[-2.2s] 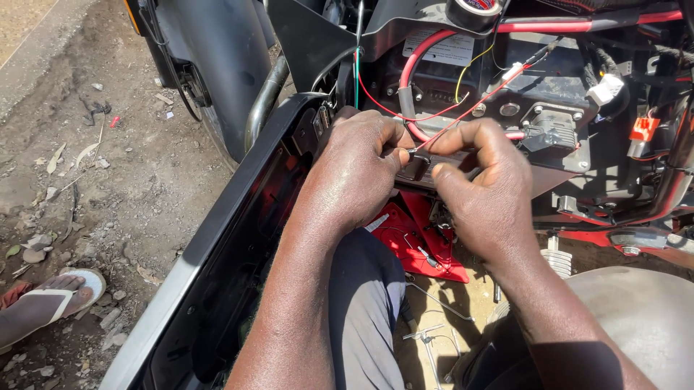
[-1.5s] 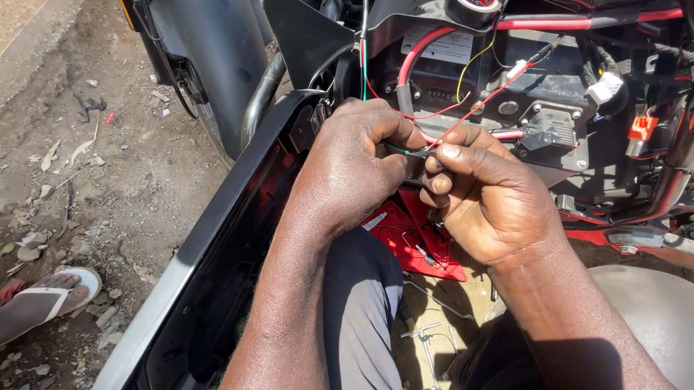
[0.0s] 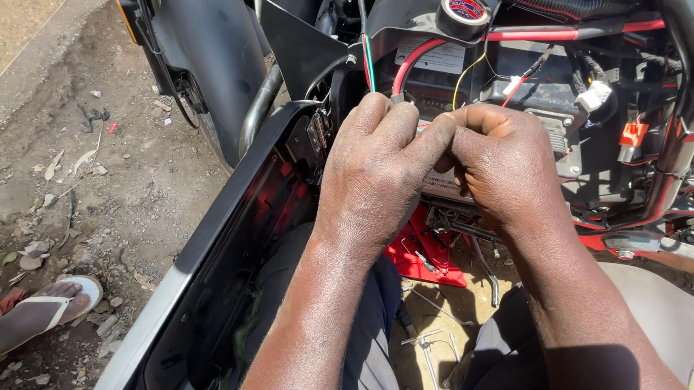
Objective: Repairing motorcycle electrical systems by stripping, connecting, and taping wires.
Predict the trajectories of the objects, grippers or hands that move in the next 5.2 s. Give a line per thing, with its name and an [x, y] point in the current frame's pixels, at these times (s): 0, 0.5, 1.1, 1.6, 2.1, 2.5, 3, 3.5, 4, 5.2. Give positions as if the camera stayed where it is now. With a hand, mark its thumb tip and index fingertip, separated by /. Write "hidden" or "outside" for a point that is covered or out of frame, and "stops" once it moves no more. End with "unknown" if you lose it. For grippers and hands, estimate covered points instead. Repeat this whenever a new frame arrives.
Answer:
spliced thin red and green wires: [447, 135] [425, 162] [422, 150] [421, 149] [423, 146] [427, 152] [417, 150] [428, 158] [420, 155] [422, 156]
short strip of black tape: [415, 155] [412, 162] hidden hidden hidden hidden hidden [431, 160] hidden [422, 158]
left hand: [427, 115]/[444, 116] [406, 172]/[413, 167] [408, 138]/[394, 168] [408, 145]/[416, 156] [432, 152]/[420, 147] [411, 146]/[407, 160] [413, 150]/[407, 158] [406, 157]/[414, 162] [413, 155]/[409, 158] [399, 167]/[419, 158]
right hand: [457, 146]/[430, 137] [457, 163]/[431, 127] [426, 162]/[426, 147] [438, 146]/[433, 146] [437, 132]/[432, 137] [446, 137]/[441, 97] [420, 148]/[413, 142] [446, 181]/[436, 159] [425, 153]/[424, 150] [436, 163]/[440, 170]

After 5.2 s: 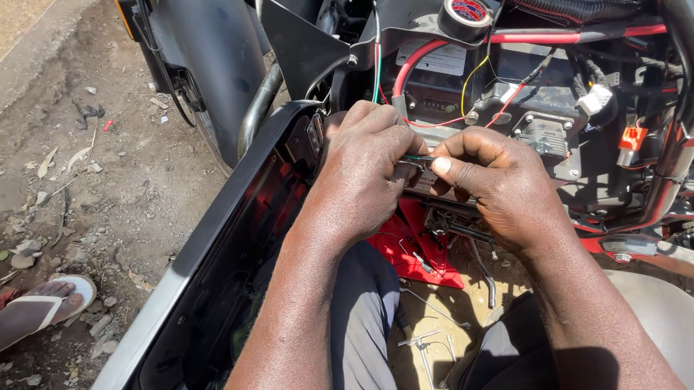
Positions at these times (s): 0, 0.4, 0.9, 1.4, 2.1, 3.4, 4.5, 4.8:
spliced thin red and green wires: [421, 159] [421, 162] [427, 162] [426, 157] [423, 150] [428, 172] [389, 134] [388, 144]
short strip of black tape: hidden hidden hidden [560, 144] [536, 152] [430, 182] [392, 174] [389, 153]
left hand: [397, 169]/[417, 161] [439, 172]/[420, 161] [442, 159]/[436, 161] [415, 160]/[411, 170] [417, 156]/[417, 155] [419, 185]/[419, 187] [352, 151]/[365, 154] [372, 153]/[376, 156]
right hand: [435, 166]/[439, 173] [438, 169]/[445, 176] [433, 158]/[438, 172] [609, 126]/[598, 115] [546, 176]/[552, 144] [431, 195]/[424, 149] [400, 176]/[395, 175] [391, 157]/[391, 160]

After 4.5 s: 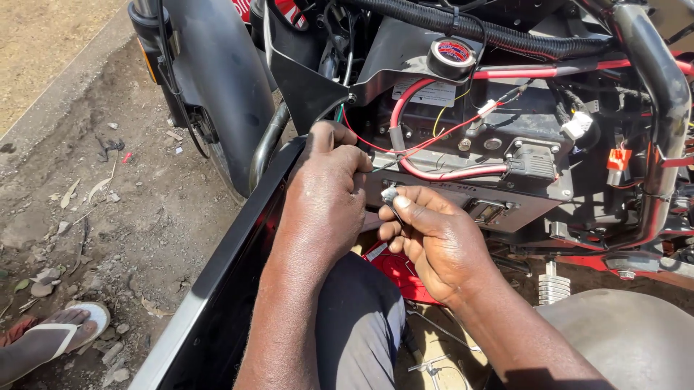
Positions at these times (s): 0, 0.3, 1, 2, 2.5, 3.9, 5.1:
spliced thin red and green wires: [385, 165] [385, 173] [381, 173] [394, 173] [399, 176] [415, 152] [430, 178]
short strip of black tape: [390, 199] [387, 180] [384, 184] [400, 194] [400, 198] hidden [432, 179]
left hand: [351, 180]/[363, 183] [370, 182]/[374, 185] [367, 183]/[385, 182] [397, 179]/[377, 189] [401, 204]/[380, 188] [414, 157]/[415, 153] [414, 174]/[419, 185]
right hand: [397, 202]/[393, 201] [389, 185]/[388, 187] [389, 183]/[394, 189] [425, 218]/[397, 186] [424, 215]/[412, 193] [431, 155]/[419, 153] [442, 181]/[438, 174]

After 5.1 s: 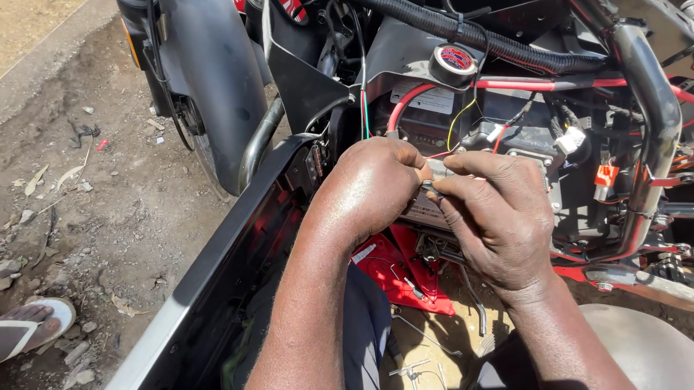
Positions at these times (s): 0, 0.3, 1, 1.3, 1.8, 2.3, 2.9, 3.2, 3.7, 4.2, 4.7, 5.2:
spliced thin red and green wires: [426, 185] [429, 180] [469, 164] [443, 182] [440, 182] [432, 184] [441, 175] [447, 184] [439, 186] [431, 175] [429, 184] [439, 184]
short strip of black tape: [428, 186] [436, 177] hidden hidden hidden [432, 184] [441, 184] [445, 184] [441, 181] [436, 177] hidden hidden
left hand: [410, 180]/[414, 192] [426, 170]/[427, 177] [454, 156]/[470, 151] [452, 192]/[426, 179] [433, 189]/[424, 196] [422, 180]/[418, 191] [435, 188]/[425, 185] [436, 185]/[420, 184] [442, 178]/[421, 192] [426, 180]/[420, 177] [440, 187]/[418, 187] [431, 184]/[409, 187]
right hand: [439, 189]/[436, 182] [453, 168]/[446, 164] [464, 175]/[457, 192] [470, 171]/[458, 137] [457, 177]/[438, 176] [445, 179]/[445, 186] [445, 175]/[448, 189] [471, 162]/[451, 155] [437, 196]/[439, 205] [425, 181]/[440, 182] [439, 173]/[433, 194] [567, 144]/[563, 136]

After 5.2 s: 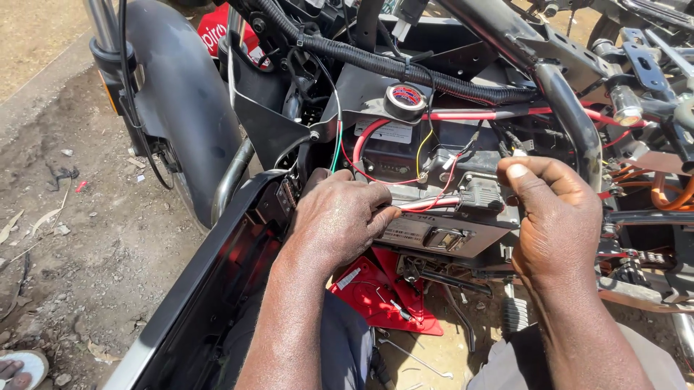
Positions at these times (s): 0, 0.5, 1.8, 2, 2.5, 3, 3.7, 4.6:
roll of black electrical tape: [404, 101] [404, 101] [396, 98] [395, 89] [476, 196] [510, 213] [513, 224] [508, 211]
spliced thin red and green wires: [403, 210] [391, 209] [380, 199] [374, 200] [382, 213] stops
left hand: [397, 211]/[377, 214] [410, 226]/[375, 204] [416, 187]/[415, 194] [419, 191]/[413, 195] [503, 226]/[495, 169] [498, 246]/[527, 177] [483, 228]/[539, 195] [506, 242]/[544, 216]
right hand: [512, 168]/[507, 161] [504, 220]/[492, 219] [410, 110]/[406, 99] [404, 107]/[401, 97] [489, 230]/[474, 211] [513, 249]/[499, 225] [506, 246]/[489, 244] [507, 262]/[505, 253]

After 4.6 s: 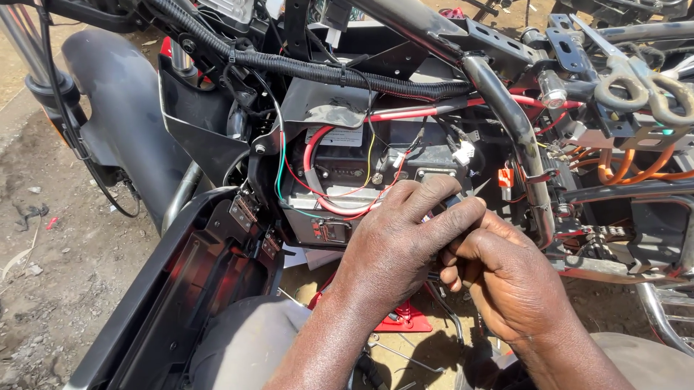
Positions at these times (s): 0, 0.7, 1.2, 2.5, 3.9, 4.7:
left hand: [449, 235]/[478, 206] [454, 245]/[481, 206] [454, 257]/[479, 209] [449, 243]/[478, 205] [460, 257]/[474, 218] [453, 252]/[479, 207]
right hand: [460, 254]/[456, 245] [460, 257]/[453, 245] [467, 250]/[463, 246] [471, 245]/[462, 246] [475, 242]/[467, 238] [471, 250]/[462, 239]

